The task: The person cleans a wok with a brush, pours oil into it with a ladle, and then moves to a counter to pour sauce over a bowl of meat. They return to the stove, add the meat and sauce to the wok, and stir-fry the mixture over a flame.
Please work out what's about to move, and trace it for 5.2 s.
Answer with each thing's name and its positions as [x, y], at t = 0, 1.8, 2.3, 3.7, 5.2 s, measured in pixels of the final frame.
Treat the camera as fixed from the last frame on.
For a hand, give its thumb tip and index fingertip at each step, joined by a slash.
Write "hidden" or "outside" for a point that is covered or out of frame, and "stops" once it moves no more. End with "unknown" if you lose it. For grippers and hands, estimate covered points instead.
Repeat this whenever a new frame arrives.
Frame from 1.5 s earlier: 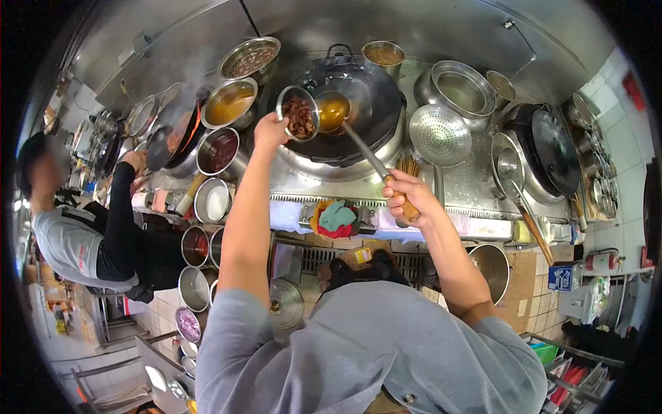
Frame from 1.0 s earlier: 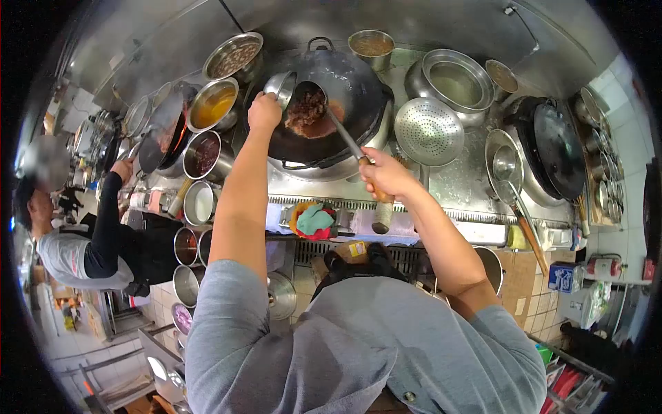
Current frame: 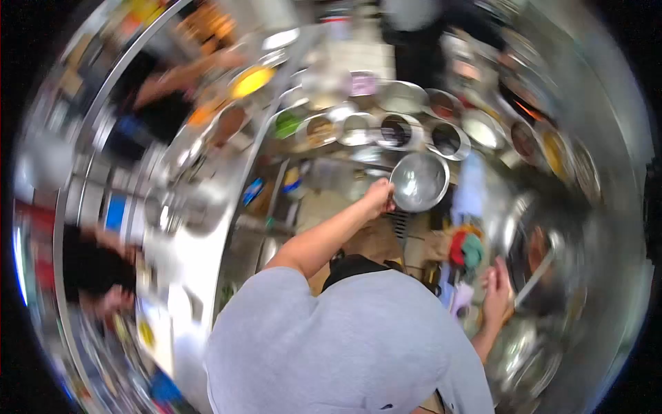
left hand: [393, 186]/[391, 184] [274, 216]/[272, 216] [331, 170]/[329, 170] [333, 179]/[331, 178] [429, 236]/[424, 235]
right hand: [491, 270]/[497, 256] [427, 270]/[424, 273] [428, 273]/[428, 277] [426, 274]/[426, 276] [404, 234]/[399, 234]

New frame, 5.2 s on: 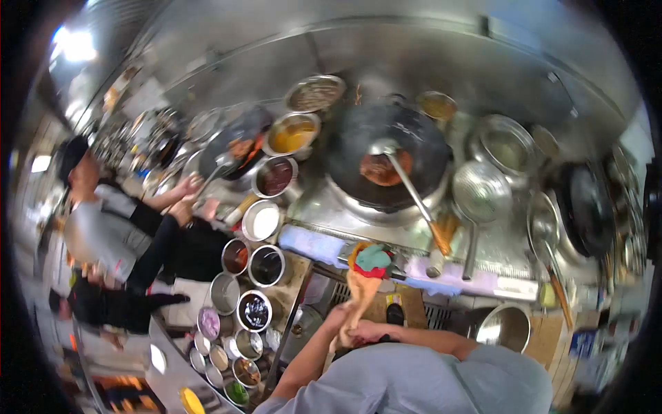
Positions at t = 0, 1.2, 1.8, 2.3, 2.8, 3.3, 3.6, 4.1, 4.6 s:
tan towel: [360, 297] hidden hidden [371, 277] stops
small metal spoon: hidden hidden hidden hidden hidden [236, 381] [238, 369] [248, 375] [253, 376]
left hand: [352, 303]/[353, 303] outside outside outside unknown
right hand: [347, 327]/[347, 330] [351, 361]/[349, 355] [341, 380]/[339, 381] outside [288, 413]/[294, 406] [229, 380]/[227, 374] [232, 370]/[235, 365] [240, 370]/[244, 368] [244, 370]/[249, 370]

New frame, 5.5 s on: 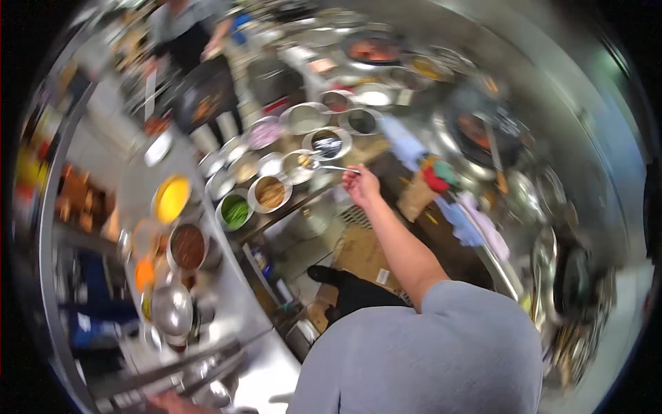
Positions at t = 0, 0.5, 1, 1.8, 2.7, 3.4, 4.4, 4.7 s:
long steel ladle with wooden handle: [494, 151] [494, 151] [494, 151] [496, 149] [489, 146] [487, 160] [482, 173] [499, 152]
small metal spoon: [329, 167] [309, 174] [289, 183] hidden hidden hidden hidden hidden

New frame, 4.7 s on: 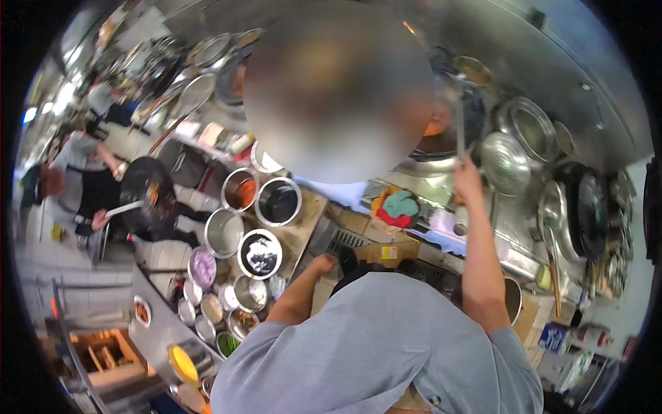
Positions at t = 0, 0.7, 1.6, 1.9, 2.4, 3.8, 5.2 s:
long steel ladle with wooden handle: [460, 132] [462, 152] [467, 151] [459, 157] [475, 167] [443, 142] [479, 135]
right hand: [457, 163]/[461, 157] [474, 205]/[477, 185] [468, 193]/[473, 176] [469, 202]/[472, 183] [485, 208]/[488, 191] [456, 187]/[460, 170] [473, 196]/[480, 178]

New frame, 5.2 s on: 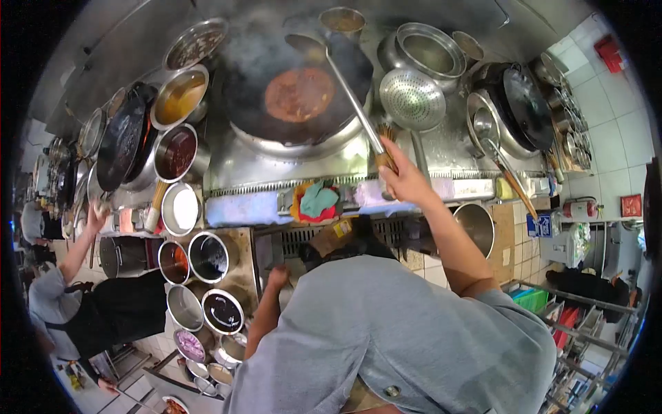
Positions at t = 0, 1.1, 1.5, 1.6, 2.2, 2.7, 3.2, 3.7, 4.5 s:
long steel ladle with wooden handle: [355, 103] [374, 29] [446, 46] [464, 63] [448, 13] [452, 67] [456, 10] [457, 118] [222, 222]
teal cloth: [318, 200] [318, 200] [318, 200] [318, 200] [318, 200] [318, 200] [318, 200] [328, 198] [185, 251]
left hand: [289, 267]/[287, 268] [338, 302]/[338, 302] [311, 293]/[313, 290] [310, 289]/[312, 286] [308, 275]/[308, 275] [294, 246]/[294, 246] [314, 142]/[309, 135] [324, 210]/[318, 182] [180, 243]/[185, 241]
right hand: [383, 165]/[384, 139] [402, 42]/[408, 42] [457, 79]/[458, 84] [466, 92]/[468, 91] [456, 7]/[459, 10] [460, 67]/[460, 69] [459, 16]/[462, 20] [456, 161]/[457, 154] [288, 255]/[272, 232]

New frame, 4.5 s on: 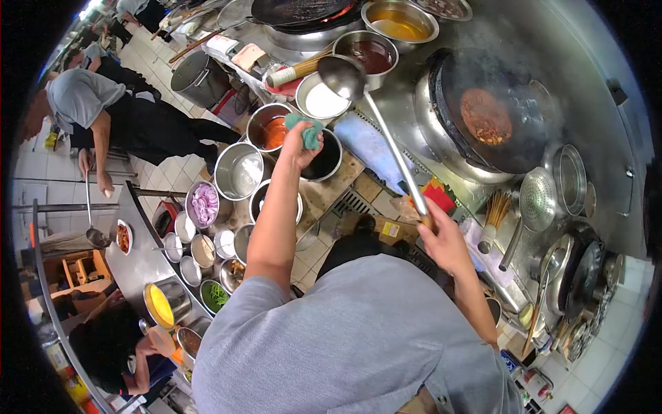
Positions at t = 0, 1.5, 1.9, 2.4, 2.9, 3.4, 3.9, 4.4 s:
long steel ladle with wooden handle: [393, 148] [413, 140] [507, 151] [401, 139] [371, 133] [372, 130] [358, 142] [356, 147]
teal cloth: [305, 130] [318, 159] [341, 154] [318, 165] [308, 177] [311, 179] [311, 180] [290, 188]
left hand: [311, 120]/[315, 122] [322, 148]/[334, 153] [346, 143]/[355, 150] [324, 154]/[330, 158] [313, 168]/[321, 170] [316, 172]/[321, 171] [313, 171]/[321, 172] [291, 181]/[300, 179]
right hand: [422, 226]/[425, 197] [455, 202]/[436, 189] [513, 235]/[504, 204] [427, 209]/[424, 185] [396, 209]/[402, 178] [399, 216]/[406, 179] [376, 198]/[379, 175] [378, 190]/[380, 171]

